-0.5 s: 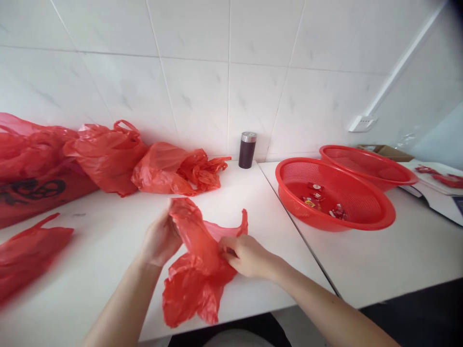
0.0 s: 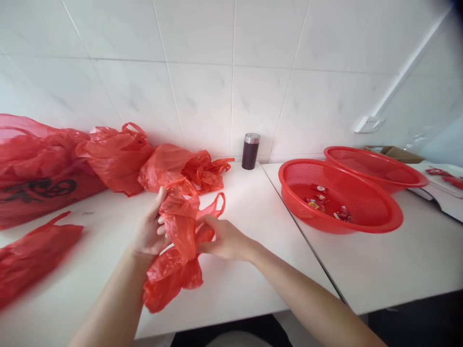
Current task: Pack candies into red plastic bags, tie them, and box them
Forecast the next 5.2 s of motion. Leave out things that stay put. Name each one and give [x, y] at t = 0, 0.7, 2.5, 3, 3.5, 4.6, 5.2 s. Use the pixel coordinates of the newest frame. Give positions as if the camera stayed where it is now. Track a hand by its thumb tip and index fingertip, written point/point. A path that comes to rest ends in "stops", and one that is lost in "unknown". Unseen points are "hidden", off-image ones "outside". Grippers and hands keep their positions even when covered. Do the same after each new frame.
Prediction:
small red plastic bag: [179, 249] [216, 241] hidden [249, 248] [262, 237] [235, 233] [236, 236]
handful of wrapped candies: [324, 203] [324, 203] [324, 203] [304, 200] [291, 191] [245, 221] [237, 224]
single red-wrapped candy: hidden hidden hidden hidden hidden [218, 202] [228, 209]
right hand: [193, 254]/[194, 234] [238, 234]/[242, 238] [305, 194]/[307, 186] [302, 209]/[307, 194] [290, 202]/[287, 194] [257, 212]/[250, 206] [235, 209]/[233, 202]

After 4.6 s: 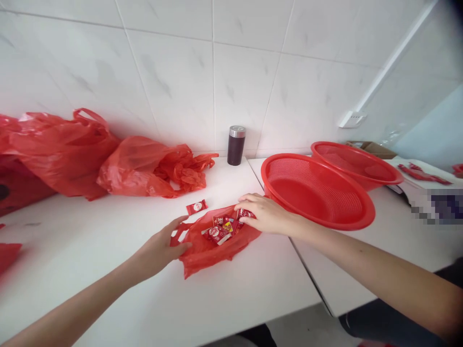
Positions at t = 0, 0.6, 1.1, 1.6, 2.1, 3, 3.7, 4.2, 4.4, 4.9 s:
small red plastic bag: [216, 241] [215, 246] [195, 243] [181, 227] [150, 289] [188, 263] [181, 253] [185, 251] [190, 242] [195, 236]
handful of wrapped candies: [226, 227] [217, 231] hidden hidden hidden hidden hidden hidden hidden hidden
single red-wrapped candy: [196, 206] [207, 214] hidden hidden hidden hidden hidden hidden hidden hidden
left hand: [193, 239]/[189, 219] [182, 238]/[185, 246] [115, 203]/[124, 204] [14, 144]/[42, 156] unknown
right hand: [239, 216]/[232, 209] [215, 214]/[214, 206] [269, 204]/[266, 209] [253, 114]/[243, 121] [152, 154]/[128, 146] [184, 216]/[167, 216] [234, 205]/[237, 214] [217, 234]/[203, 231] [220, 226]/[214, 228] [220, 224]/[215, 223]

